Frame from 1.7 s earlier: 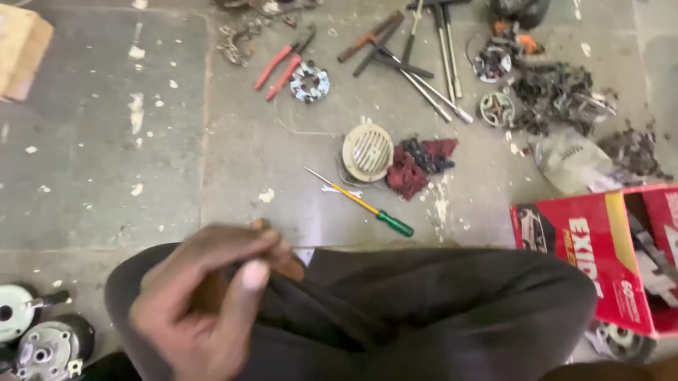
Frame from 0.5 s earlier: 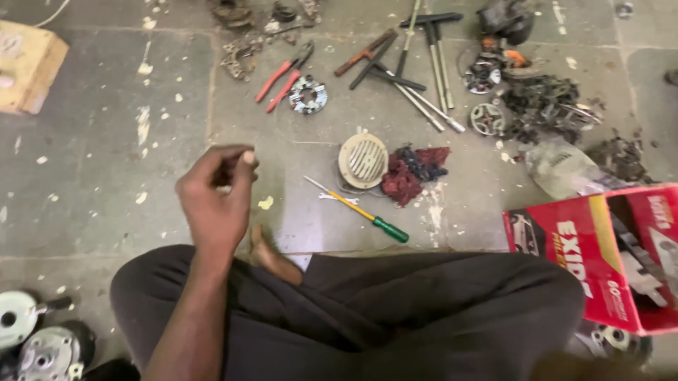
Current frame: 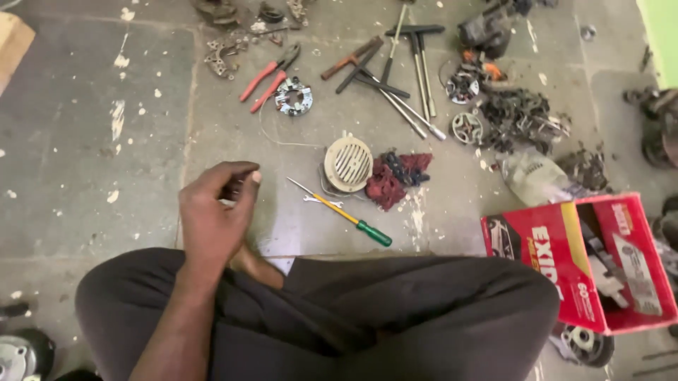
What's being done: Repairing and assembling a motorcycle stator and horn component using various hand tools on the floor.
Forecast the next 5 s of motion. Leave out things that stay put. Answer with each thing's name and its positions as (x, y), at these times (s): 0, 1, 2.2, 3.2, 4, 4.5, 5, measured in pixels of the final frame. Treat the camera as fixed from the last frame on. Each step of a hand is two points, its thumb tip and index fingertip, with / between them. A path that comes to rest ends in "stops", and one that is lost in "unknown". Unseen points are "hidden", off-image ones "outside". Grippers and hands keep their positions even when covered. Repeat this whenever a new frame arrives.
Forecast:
yellow screwdriver with green handle: (340, 212) (340, 212) (340, 212) (341, 206) (360, 190) (333, 196) (413, 176)
left hand: (256, 174)/(252, 164) (268, 162)/(264, 153) (276, 171)/(272, 159) (269, 175)/(265, 168) (301, 179)/(304, 168) (321, 174)/(320, 171) (336, 165)/(322, 142)

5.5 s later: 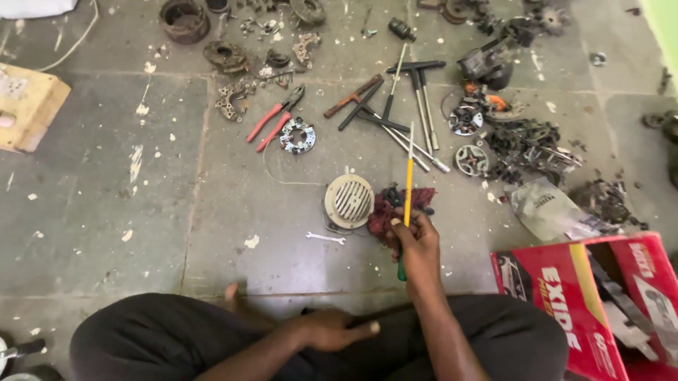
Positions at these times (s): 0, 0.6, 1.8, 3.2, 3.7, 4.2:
yellow screwdriver with green handle: (408, 203) (421, 203) (410, 206) (336, 288) (341, 284) (343, 283)
round beige horn with grille: (349, 201) (349, 201) (340, 211) (294, 220) (300, 222) (302, 223)
left hand: (374, 333)/(350, 330) (384, 318)/(365, 320) (348, 227)/(332, 189) (309, 221)/(305, 198) (320, 223)/(318, 204) (321, 223)/(318, 203)
right hand: (396, 223)/(398, 213) (406, 225)/(407, 213) (395, 228)/(398, 216) (357, 312)/(350, 291) (361, 310)/(354, 290) (363, 306)/(355, 287)

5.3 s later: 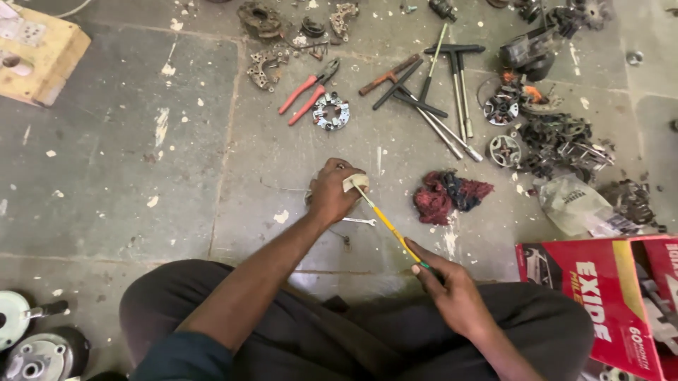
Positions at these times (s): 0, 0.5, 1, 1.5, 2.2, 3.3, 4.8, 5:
yellow screwdriver with green handle: (403, 241) (408, 249) (423, 218) (402, 193) (418, 171) (418, 171) (400, 199) (395, 204)
left hand: (367, 192)/(364, 178) (367, 191)/(364, 175) (361, 193)/(348, 171) (344, 199)/(358, 177) (355, 200)/(369, 167) (349, 185)/(360, 167) (357, 196)/(354, 159) (353, 189)/(353, 162)
right hand: (416, 270)/(410, 241) (420, 266)/(410, 243) (429, 242)/(428, 225) (408, 225)/(414, 210) (369, 226)/(368, 218) (388, 191)/(384, 179) (400, 234)/(414, 206) (410, 227)/(419, 207)

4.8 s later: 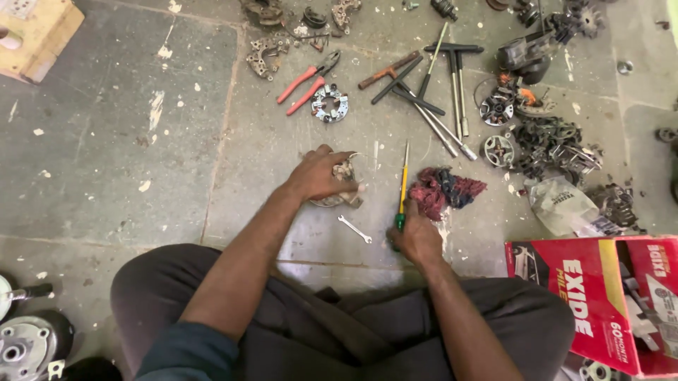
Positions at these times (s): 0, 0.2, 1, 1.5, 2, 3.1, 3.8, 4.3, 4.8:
yellow screwdriver with green handle: (403, 198) (400, 203) (397, 236) (395, 235) (399, 236) (412, 236) (420, 247) (422, 218) (428, 213)
round beige horn with grille: (338, 184) (339, 186) (344, 172) (345, 174) (347, 175) (346, 174) (350, 176) (350, 167) (354, 169)
left hand: (352, 193)/(350, 155) (348, 186)/(348, 158) (358, 178)/(355, 159) (355, 182)/(356, 160) (357, 184)/(357, 162) (355, 188)/(357, 170) (356, 189)/(360, 170) (352, 184)/(350, 146) (356, 185)/(355, 145)
right hand: (392, 232)/(407, 205) (403, 225)/(412, 206) (412, 273)/(406, 254) (414, 274)/(407, 256) (420, 272)/(409, 254) (418, 271)/(411, 248) (431, 272)/(418, 255) (436, 241)/(439, 231) (360, 227)/(357, 217)

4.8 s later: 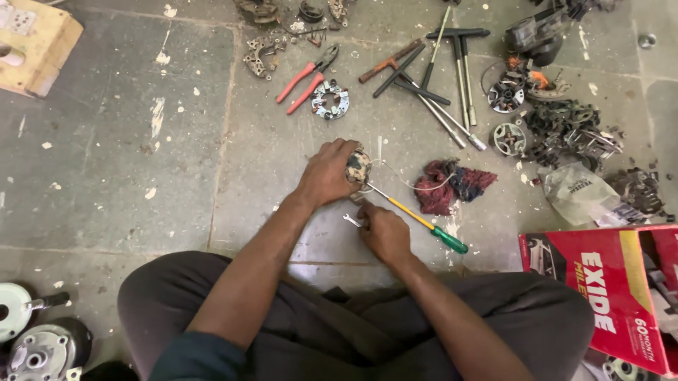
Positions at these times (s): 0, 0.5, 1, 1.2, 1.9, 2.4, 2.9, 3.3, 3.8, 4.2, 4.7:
small silver open-end wrench: (357, 222) (392, 213) (378, 190) (380, 191) (378, 192) (377, 192) (379, 194) (382, 216) stops
left hand: (358, 185)/(356, 143) (356, 185)/(360, 147) (356, 186)/(360, 146) (354, 187)/(360, 145) (355, 186)/(359, 144) (354, 187)/(359, 145) (355, 187)/(361, 146) (358, 183)/(355, 144) (355, 178)/(353, 149) (357, 183)/(357, 159) (364, 171)/(358, 150)
right hand: (364, 228)/(361, 217) (398, 206)/(388, 204) (381, 196)/(381, 187) (380, 192)/(379, 184) (377, 196)/(376, 189) (376, 194)/(376, 187) (387, 199)/(384, 192) (386, 222)/(385, 214) (360, 98)/(365, 96) (317, 69)/(332, 69) (319, 75)/(336, 75)

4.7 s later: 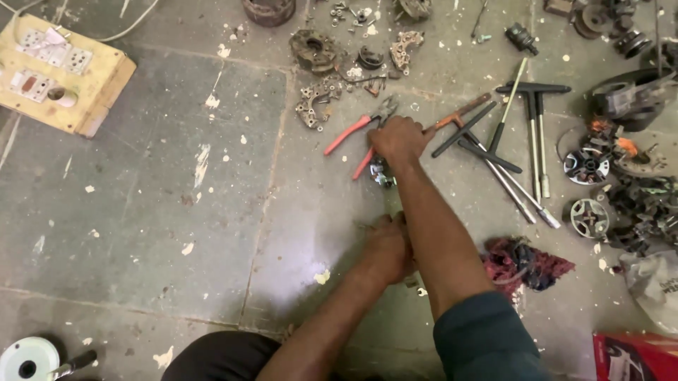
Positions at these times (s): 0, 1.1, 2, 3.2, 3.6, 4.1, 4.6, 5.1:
round beige horn with grille: (408, 254) (392, 274) (398, 271) (409, 272) (409, 270) (407, 278) (412, 280) (402, 286)
red-handled pliers: (368, 131) (506, 305) (453, 307) (454, 305) (455, 304) (459, 300) (499, 278) (481, 280)
left hand: (421, 252)/(415, 225) (415, 277)/(407, 238) (411, 298)/(396, 232) (413, 301)/(405, 236) (414, 296)/(408, 237) (409, 300)/(422, 252) (407, 308)/(424, 254) (420, 293)/(427, 280)
right hand: (376, 135)/(393, 134) (498, 298)/(484, 295) (462, 331)/(462, 303) (453, 317)/(475, 295) (458, 316)/(475, 297) (466, 312)/(478, 288) (493, 292)/(503, 264) (475, 295)/(487, 274)

